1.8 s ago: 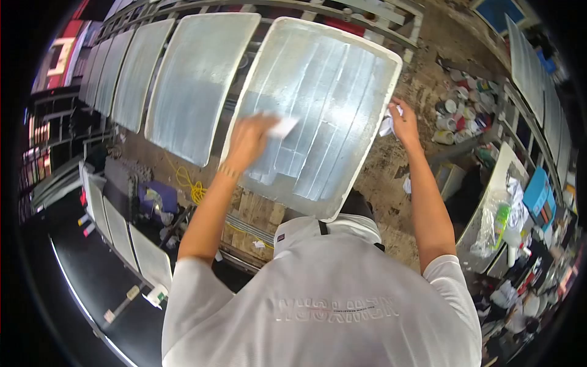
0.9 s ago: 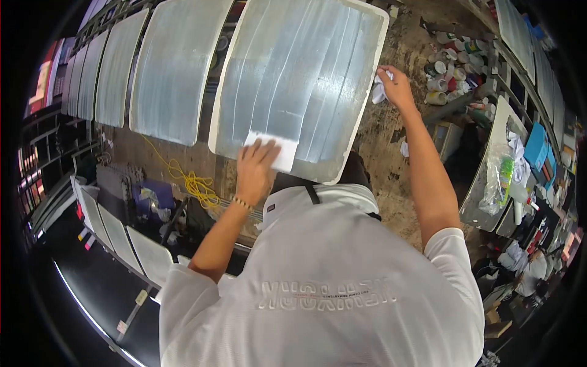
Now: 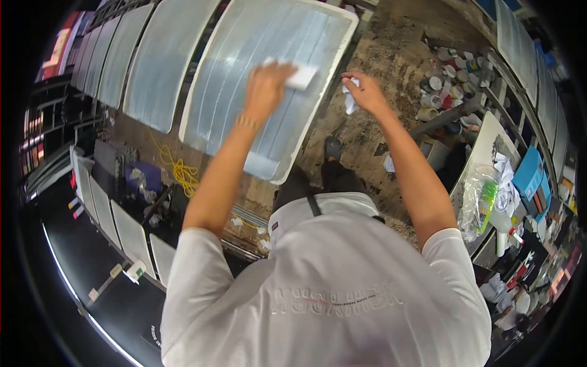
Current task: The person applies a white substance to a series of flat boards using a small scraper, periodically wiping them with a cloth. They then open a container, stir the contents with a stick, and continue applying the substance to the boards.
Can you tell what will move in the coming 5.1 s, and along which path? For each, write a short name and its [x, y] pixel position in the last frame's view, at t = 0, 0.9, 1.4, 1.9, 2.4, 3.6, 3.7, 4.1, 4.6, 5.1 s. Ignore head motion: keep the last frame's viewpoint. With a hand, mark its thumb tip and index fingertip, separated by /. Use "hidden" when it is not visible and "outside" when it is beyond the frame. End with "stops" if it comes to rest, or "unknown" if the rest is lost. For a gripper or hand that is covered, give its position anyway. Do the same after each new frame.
white rectangular scraper: [293, 75] [265, 176] [277, 67] [301, 27] [246, 158] [228, 311] [232, 310] [247, 287] [227, 84] [268, 15]
crumpled white cloth: [351, 96] [355, 63] [354, 65] [352, 68] [359, 63] [384, 46] [383, 45] [380, 48] [366, 68] [360, 70]
left hand: [278, 78]/[295, 67] [259, 189]/[269, 172] [259, 72]/[273, 61] [286, 27]/[298, 23] [236, 171]/[251, 156] [230, 306]/[227, 306] [236, 308]/[231, 309] [255, 290]/[246, 289] [214, 91]/[223, 76] [256, 17]/[269, 10]
right hand: [343, 78]/[342, 75] [344, 44]/[348, 42] [344, 44]/[349, 43] [344, 45]/[348, 44] [346, 43]/[352, 42] [358, 30]/[360, 30] [358, 32]/[361, 31] [362, 34]/[362, 34] [353, 47]/[359, 46] [350, 48]/[355, 49]

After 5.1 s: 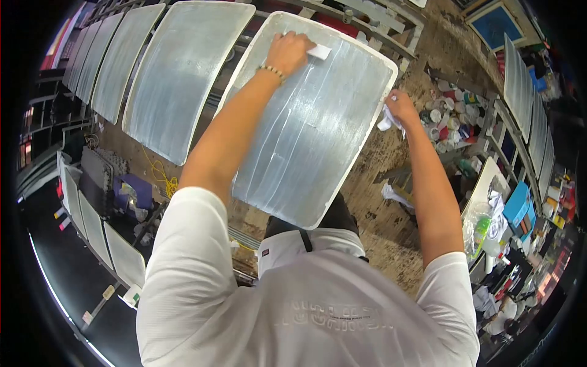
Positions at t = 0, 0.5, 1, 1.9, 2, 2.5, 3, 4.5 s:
white rectangular scraper: [312, 49] [248, 192] [188, 260] [264, 338] [266, 336] [243, 320] [257, 102] [338, 43]
crumpled white cloth: [389, 119] [392, 115] [408, 102] [409, 90] [409, 89] [407, 98] [392, 113] [389, 117]
left hand: [299, 49]/[312, 43] [242, 202]/[254, 190] [192, 266]/[190, 259] [269, 336]/[267, 338] [271, 333]/[270, 335] [248, 323]/[242, 322] [243, 108]/[258, 94] [325, 42]/[340, 37]
right hand: [384, 96]/[386, 96] [385, 94]/[387, 93] [395, 84]/[396, 79] [389, 73]/[394, 72] [390, 72]/[395, 71] [392, 81]/[395, 80] [387, 92]/[390, 94] [384, 95]/[387, 96]

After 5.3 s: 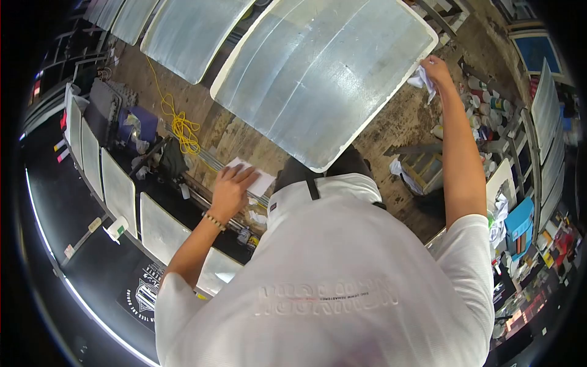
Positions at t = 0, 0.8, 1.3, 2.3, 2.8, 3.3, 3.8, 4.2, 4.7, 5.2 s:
white rectangular scraper: [250, 177] [213, 171] [221, 224] [172, 250] [164, 237] [180, 230] [252, 88] outside [233, 124] [366, 3]
crumpled white cloth: [421, 80] [417, 88] [381, 172] [281, 172] [237, 154] [246, 198] [348, 186] [419, 86] [424, 80] [433, 72]
left hand: [242, 184]/[255, 169] [212, 179]/[207, 167] [222, 229]/[216, 218] [177, 254]/[171, 251] [166, 238]/[167, 238] [183, 237]/[179, 229] [235, 93]/[249, 83] outside [225, 127]/[240, 109] [356, 1]/outside
right hand: [417, 58]/[419, 61] [420, 65]/[416, 68] [374, 150]/[378, 154] [250, 158]/[273, 157] [214, 142]/[231, 141] [226, 175]/[244, 182] [345, 160]/[352, 174] [415, 64]/[420, 78] [422, 58]/[426, 71] [430, 50]/[434, 61]

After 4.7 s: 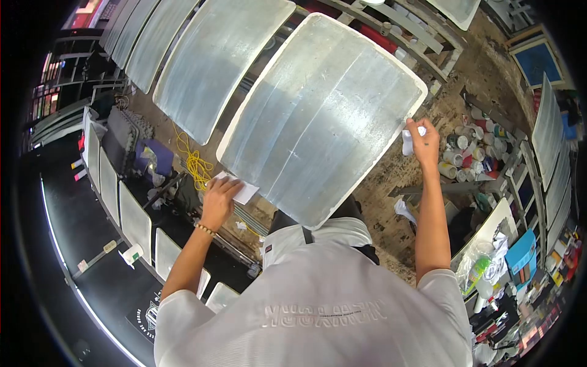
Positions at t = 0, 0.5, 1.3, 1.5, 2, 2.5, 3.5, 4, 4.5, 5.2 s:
white rectangular scraper: [237, 187] [353, 62] [378, 106] [399, 87] [290, 232] [250, 191] [245, 300] [227, 325] [221, 319] [234, 325]
crumpled white cloth: [411, 139] [419, 131] [421, 130] [429, 142] [389, 180] [366, 236] [258, 253] [231, 268] [205, 255] [184, 288]
left hand: [229, 190]/[242, 175] [343, 62]/[355, 55] [362, 102]/[379, 96] [387, 83]/[395, 80] [285, 240]/[295, 232] [245, 197]/[252, 187] [249, 304]/[244, 303] [231, 328]/[226, 325] [226, 321]/[222, 320] [239, 329]/[234, 327]
right hand: [408, 118]/[413, 129] [415, 109]/[421, 118] [418, 106]/[423, 115] [429, 119]/[432, 126] [387, 160]/[394, 163] [365, 214]/[372, 220] [242, 247]/[247, 248] [224, 268]/[224, 264] [200, 256]/[201, 253] [184, 289]/[185, 289]

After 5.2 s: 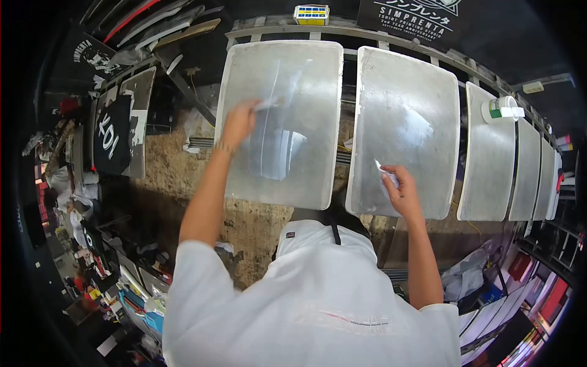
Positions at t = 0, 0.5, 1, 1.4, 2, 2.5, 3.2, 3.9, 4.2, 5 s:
white rectangular scraper: [261, 106] [259, 82] [257, 50] [242, 147] [248, 58] [246, 145] [277, 64] [290, 121] [311, 54] [363, 110]
crumpled white cloth: [387, 174] [347, 157] [336, 151] [339, 137] [347, 150] [338, 136] [347, 134] [356, 152] [372, 151] [375, 179]
left hand: [248, 110]/[260, 100] [251, 85]/[261, 76] [246, 51]/[256, 44] [234, 156]/[242, 142] [239, 62]/[249, 52] [238, 154]/[247, 141] [266, 65]/[275, 58] [275, 128]/[287, 115] [305, 59]/[311, 51] [346, 110]/[359, 103]
right hand: [387, 174]/[386, 167] [344, 155]/[345, 149] [331, 150]/[332, 145] [335, 136]/[336, 132] [343, 150]/[345, 145] [334, 135]/[334, 130] [343, 134]/[344, 130] [355, 152]/[353, 147] [370, 151]/[369, 146] [376, 179]/[373, 174]

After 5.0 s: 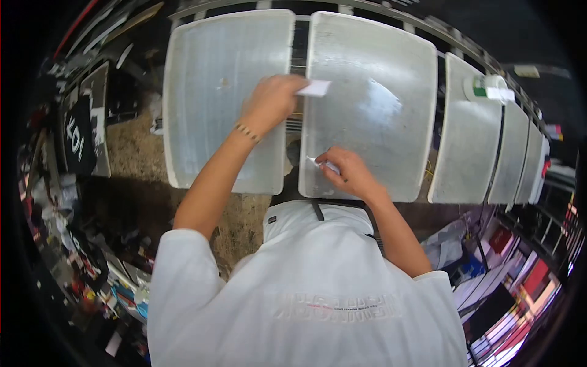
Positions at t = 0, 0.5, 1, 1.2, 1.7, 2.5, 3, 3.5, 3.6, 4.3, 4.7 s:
white rectangular scraper: [309, 88] [373, 133] [263, 29] [268, 37] [259, 19] [252, 170] [264, 93] [231, 50] [230, 31] [241, 189] [261, 154]
crumpled white cloth: [325, 166] [396, 177] [377, 169] [357, 160] [346, 157] [337, 166] [360, 173] [415, 150] [414, 153] [345, 157] [367, 175]
left hand: [288, 90]/[305, 80] [377, 134]/[379, 131] [248, 34]/[263, 23] [258, 42]/[269, 30] [247, 23]/[259, 13] [237, 181]/[248, 164] [256, 100]/[266, 84] [218, 56]/[229, 43] [218, 39]/[229, 28] [228, 202]/[238, 183] [253, 164]/[266, 146]
right hand: [326, 166]/[323, 160] [396, 179]/[394, 172] [376, 168]/[373, 161] [356, 161]/[354, 155] [345, 159]/[341, 152] [335, 167]/[332, 162] [358, 171]/[356, 165] [413, 142]/[415, 149] [410, 144]/[413, 152] [338, 148]/[347, 152] [361, 165]/[368, 171]

